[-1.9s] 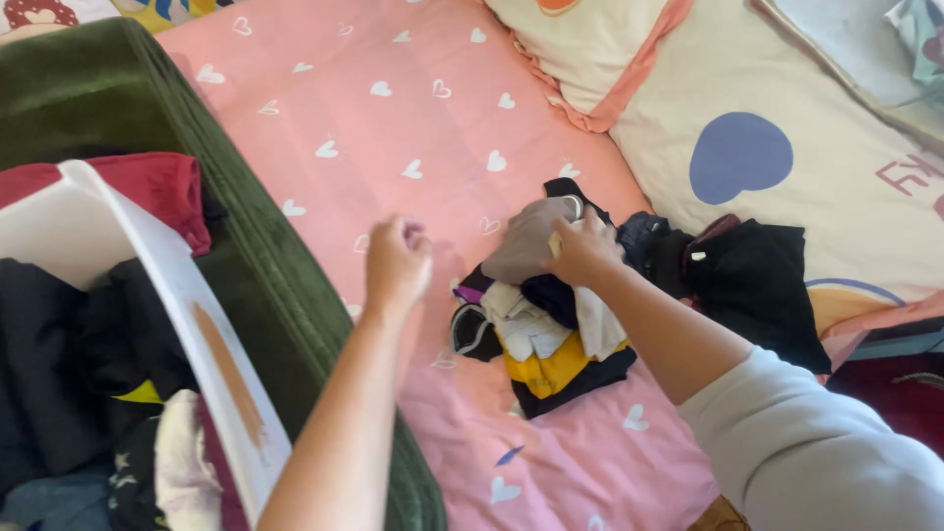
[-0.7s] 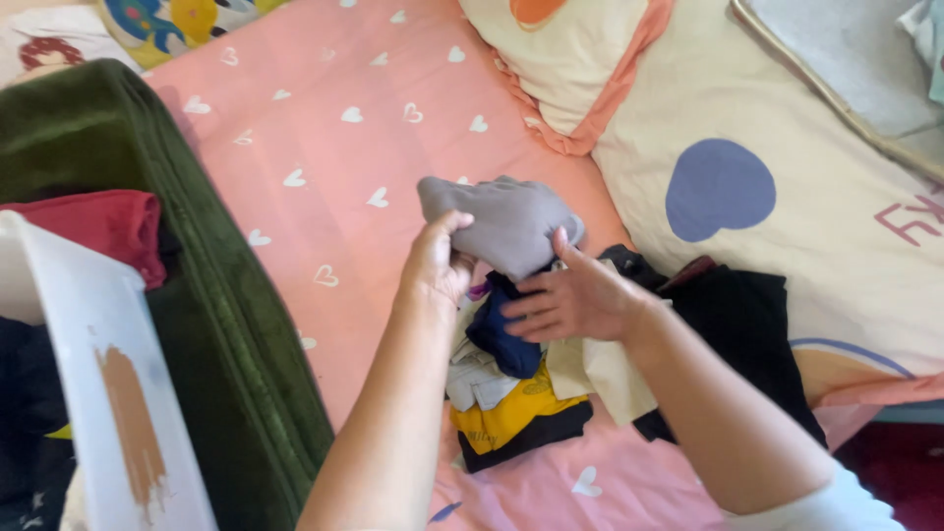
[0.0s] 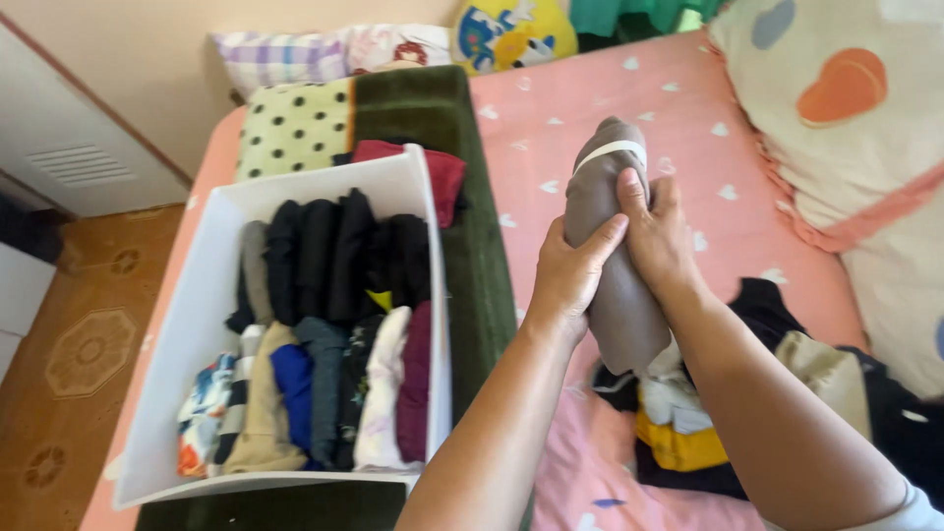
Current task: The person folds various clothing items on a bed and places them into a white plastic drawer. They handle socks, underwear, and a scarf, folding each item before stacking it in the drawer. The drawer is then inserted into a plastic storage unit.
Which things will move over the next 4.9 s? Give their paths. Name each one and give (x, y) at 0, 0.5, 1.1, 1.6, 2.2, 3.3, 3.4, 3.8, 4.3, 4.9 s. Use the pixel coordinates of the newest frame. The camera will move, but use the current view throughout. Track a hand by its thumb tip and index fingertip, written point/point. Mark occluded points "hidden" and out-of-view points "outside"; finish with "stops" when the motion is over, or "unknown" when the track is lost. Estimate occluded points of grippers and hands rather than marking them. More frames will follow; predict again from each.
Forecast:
taupe rolled garment with white band: (615, 243) (480, 197) (454, 227) (454, 228) (462, 207) (447, 230) (449, 231) (409, 222) (398, 267) (398, 267)
light gray garment: (671, 391) (671, 391) (671, 391) (671, 391) (671, 391) (671, 391) (671, 391) (671, 391) (671, 391) (707, 373)
left hand: (628, 219)/(599, 214) (374, 235)/(374, 233) (430, 294)/(438, 284) (391, 283)/(398, 283) (384, 268)/(385, 268) (420, 284)/(424, 266) (422, 289)/(422, 262) (399, 239)/(397, 229) (633, 338)/(624, 328) (671, 371)/(670, 360)
right hand: (626, 170)/(634, 195) (452, 174)/(469, 181) (411, 206)/(426, 214) (409, 203)/(426, 214) (425, 188)/(448, 193) (428, 239)/(443, 214) (430, 238)/(446, 210) (379, 232)/(383, 209) (670, 377)/(671, 371) (722, 404)/(710, 398)

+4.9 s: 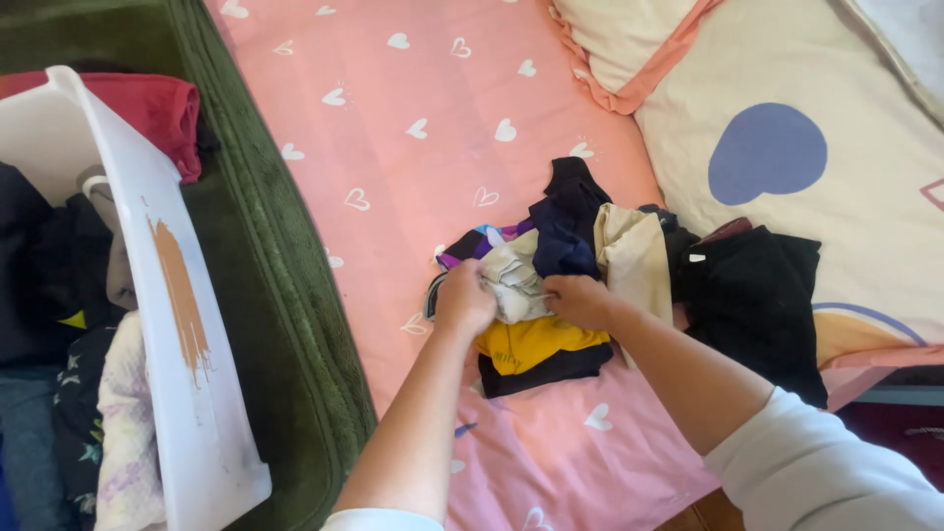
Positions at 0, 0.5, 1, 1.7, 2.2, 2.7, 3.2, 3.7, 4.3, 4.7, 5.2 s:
light gray garment: (515, 280) (542, 255) (332, 435) outside outside (119, 437) (141, 419) (97, 461) stops
yellow garment: (534, 342) (534, 342) (534, 342) (534, 342) (534, 342) (534, 342) (534, 342) (534, 342) (513, 330) (501, 331) outside
left hand: (486, 285)/(488, 271) (525, 235)/(529, 208) (267, 237)/(218, 198) outside outside (216, 392)/(157, 370) (165, 423)/(132, 370) (220, 321)/(196, 306) (504, 326)/(488, 325) (523, 307)/(484, 275) (89, 408)/(52, 325)
right hand: (547, 298)/(539, 294) (574, 273)/(570, 212) (308, 321)/(331, 270) outside/(29, 356) outside (42, 429)/(122, 392) (221, 476)/(229, 469) (271, 407)/(267, 403) (535, 348)/(527, 322) (502, 294)/(498, 298) outside/(46, 352)

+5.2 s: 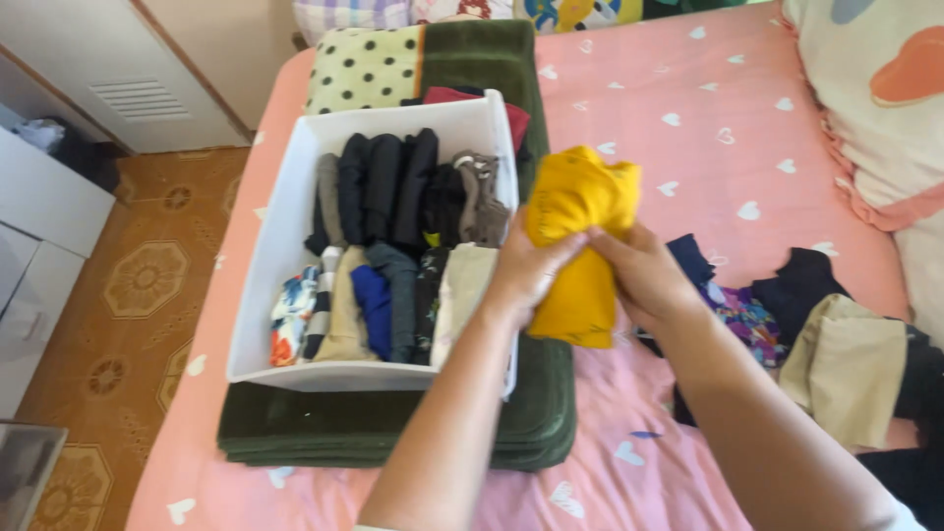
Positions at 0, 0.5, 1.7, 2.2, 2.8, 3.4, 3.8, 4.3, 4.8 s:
yellow garment: (578, 243) (433, 298) (428, 308) stops
black underwear: (687, 406) (687, 406) (732, 417) (889, 400) (847, 327) (888, 376) (890, 359) outside (857, 290)
left hand: (598, 240)/(561, 201) (451, 322)/(445, 276) (695, 414)/(665, 406) (809, 319)/(812, 318) (727, 216)/(702, 227) (937, 235)/(934, 209) (776, 228)/(756, 198) (933, 154)/(882, 113) (816, 117)/(781, 80)
right hand: (571, 223)/(574, 209) (455, 303)/(476, 260) (734, 419)/(742, 414) (874, 406)/(857, 408) (940, 313)/(923, 290) (929, 267)/(913, 151) outside outside outside

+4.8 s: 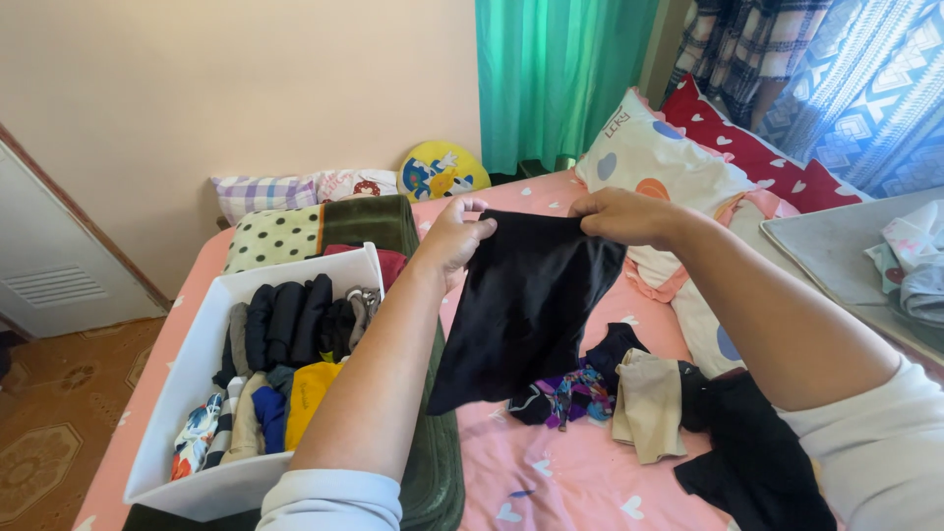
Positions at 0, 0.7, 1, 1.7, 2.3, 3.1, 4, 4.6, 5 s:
black underwear: (524, 305) (531, 364) (499, 353) (542, 339) (501, 325) (551, 356) (448, 380) (309, 357) (316, 362)
left hand: (493, 222)/(481, 205) (540, 299)/(519, 291) (523, 297)/(511, 286) (528, 309)/(540, 296) (528, 273)/(535, 278) (525, 330)/(530, 311) (424, 355)/(426, 331) (327, 342)/(332, 336) (315, 356)/(323, 345)
right hand: (583, 230)/(563, 231) (553, 304)/(547, 284) (546, 286)/(532, 272) (564, 316)/(536, 288) (532, 319)/(520, 272) (531, 325)/(529, 309) (425, 353)/(432, 339) (331, 355)/(332, 304) (305, 368)/(316, 328)

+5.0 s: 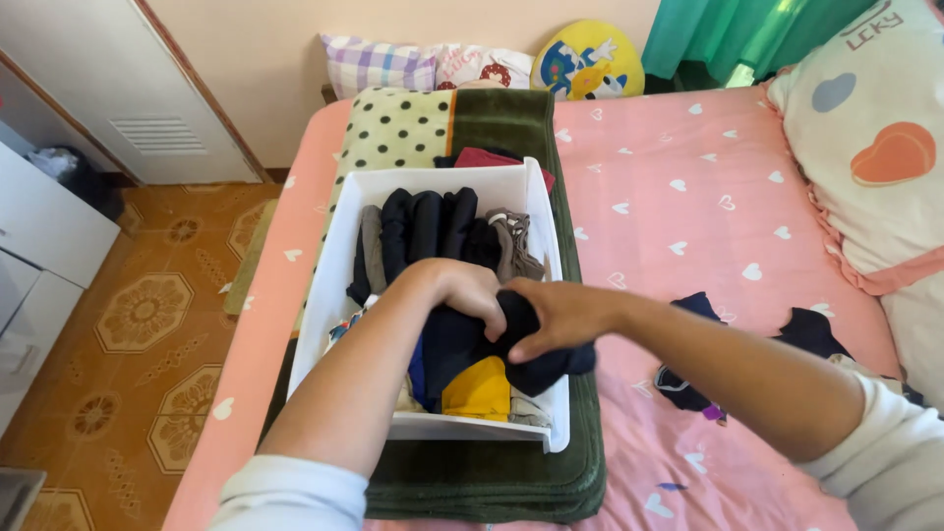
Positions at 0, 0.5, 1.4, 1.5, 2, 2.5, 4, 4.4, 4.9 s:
black underwear: (501, 342) (501, 320) (476, 204) (487, 204) (504, 195) hidden (501, 245) stops
beige garment: (870, 376) (870, 376) (870, 376) (870, 376) (870, 376) (858, 417) outside outside outside
left hand: (502, 336)/(497, 314) (480, 318)/(475, 302) (504, 228)/(480, 203) (506, 238)/(494, 218) (498, 206)/(494, 208) (755, 353)/(748, 352) (861, 335)/(850, 333) (911, 347)/(891, 321) (867, 263)/(763, 263)
right hand: (507, 361)/(498, 294) (487, 330)/(491, 283) (513, 195)/(505, 218) (517, 201)/(506, 224) (567, 187)/(541, 196) (809, 376)/(828, 355) (856, 389)/(857, 370) (893, 300)/(863, 318) (843, 276)/(823, 265)

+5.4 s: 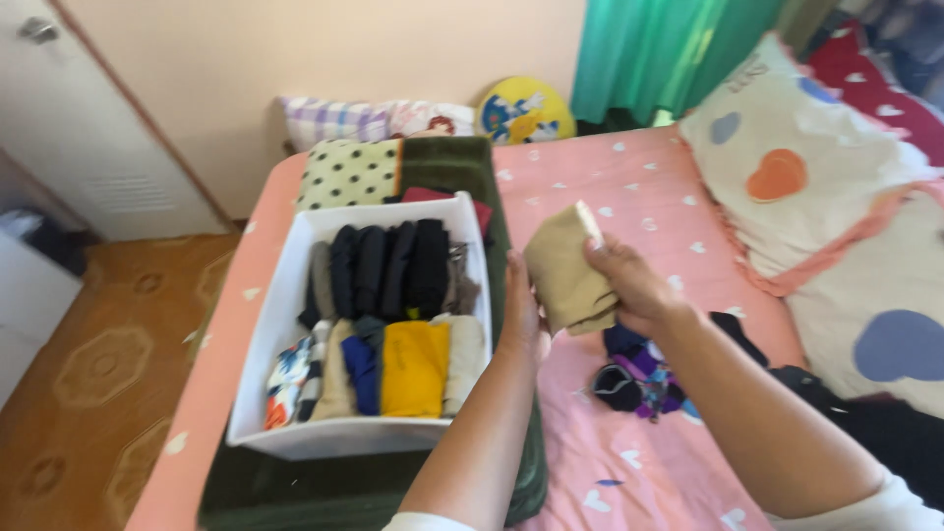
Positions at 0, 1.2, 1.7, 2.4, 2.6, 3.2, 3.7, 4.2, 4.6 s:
beige garment: (571, 270) (409, 300) (399, 285) (435, 339) (439, 331) (420, 302) (368, 297) (324, 279) (321, 284)
left hand: (518, 245)/(529, 246) (413, 276)/(411, 262) (395, 264)/(393, 263) (435, 347)/(430, 344) (438, 333)/(431, 336) (437, 282)/(442, 295) (365, 276)/(368, 297) (327, 292)/(325, 280) (339, 296)/(333, 269)
right hand: (574, 237)/(561, 241) (456, 193)/(438, 224) (417, 268)/(425, 257) (456, 354)/(454, 310) (443, 378)/(435, 333) (431, 276)/(435, 301) (375, 294)/(383, 302) (340, 294)/(349, 296) (355, 302)/(358, 307)

